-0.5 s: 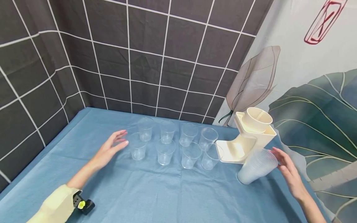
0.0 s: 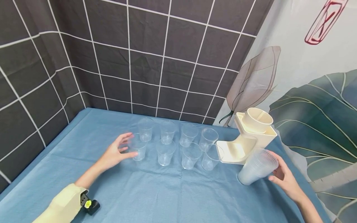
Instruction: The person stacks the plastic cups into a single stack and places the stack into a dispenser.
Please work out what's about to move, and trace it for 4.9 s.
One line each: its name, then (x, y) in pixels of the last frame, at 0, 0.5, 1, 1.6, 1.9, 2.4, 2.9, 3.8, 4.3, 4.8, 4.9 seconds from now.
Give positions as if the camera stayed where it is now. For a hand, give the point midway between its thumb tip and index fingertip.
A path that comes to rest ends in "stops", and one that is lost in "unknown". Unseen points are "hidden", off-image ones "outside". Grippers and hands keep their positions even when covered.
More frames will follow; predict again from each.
clear plastic cup: (137, 147) (137, 147) (138, 148) (139, 147) (140, 146) (143, 143) (148, 140) (164, 134) (177, 133) (190, 133) (192, 133)
left hand: (135, 144) (138, 146) (139, 146) (139, 144) (141, 143) (144, 139) (149, 136) (166, 131) (179, 130) (192, 131) (195, 131)
right hand: (270, 163) (265, 165) stops

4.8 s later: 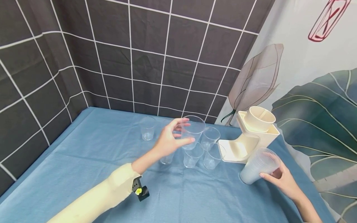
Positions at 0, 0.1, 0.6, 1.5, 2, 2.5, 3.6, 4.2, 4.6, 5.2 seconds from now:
clear plastic cup: (191, 132) (194, 132) (210, 135) (234, 135) (244, 138) (253, 140) (281, 146) (280, 151) (277, 152) (272, 156)
left hand: (194, 129) (196, 130) (213, 132) (238, 136) (250, 135) (259, 135) (283, 145) (281, 147) (279, 148) (274, 150)

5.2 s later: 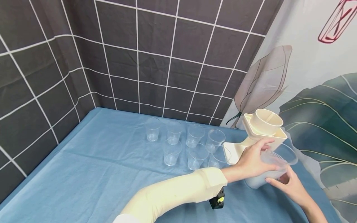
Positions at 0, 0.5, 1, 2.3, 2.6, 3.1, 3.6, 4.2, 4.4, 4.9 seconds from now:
clear plastic cup: (279, 160) (276, 162) (274, 165) stops
left hand: (281, 154) (277, 157) (276, 159) (263, 164) (253, 162) (235, 150) (217, 146) (203, 139) (197, 138) (181, 132)

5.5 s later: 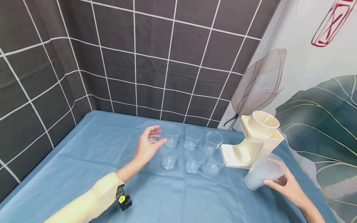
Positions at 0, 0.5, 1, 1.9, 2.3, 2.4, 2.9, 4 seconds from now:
left hand: (165, 134) (152, 130) (148, 128) (151, 129) (152, 130) (152, 130) (151, 129) (156, 122)

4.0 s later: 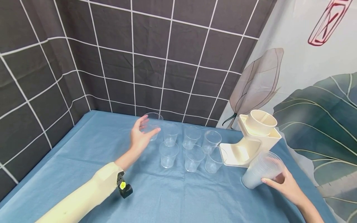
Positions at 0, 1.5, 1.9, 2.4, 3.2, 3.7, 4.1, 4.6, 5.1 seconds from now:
clear plastic cup: (152, 126) (174, 127) (184, 129) (193, 130) (217, 134) (228, 135) (234, 136) (242, 137) (251, 141)
left hand: (155, 122) (177, 123) (187, 125) (197, 127) (220, 131) (231, 132) (239, 134) (248, 135) (257, 138)

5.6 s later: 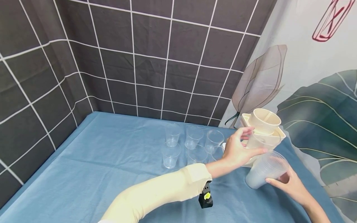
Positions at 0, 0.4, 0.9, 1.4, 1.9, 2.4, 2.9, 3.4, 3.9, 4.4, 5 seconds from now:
clear plastic cup: (259, 141) (262, 140) (274, 143) (281, 147) (282, 152) (279, 155) (277, 159) (275, 163) stops
left hand: (264, 138) (267, 136) (275, 139) (281, 144) (282, 146) (280, 151) (279, 156) (277, 157) (277, 158) (274, 159) (263, 158)

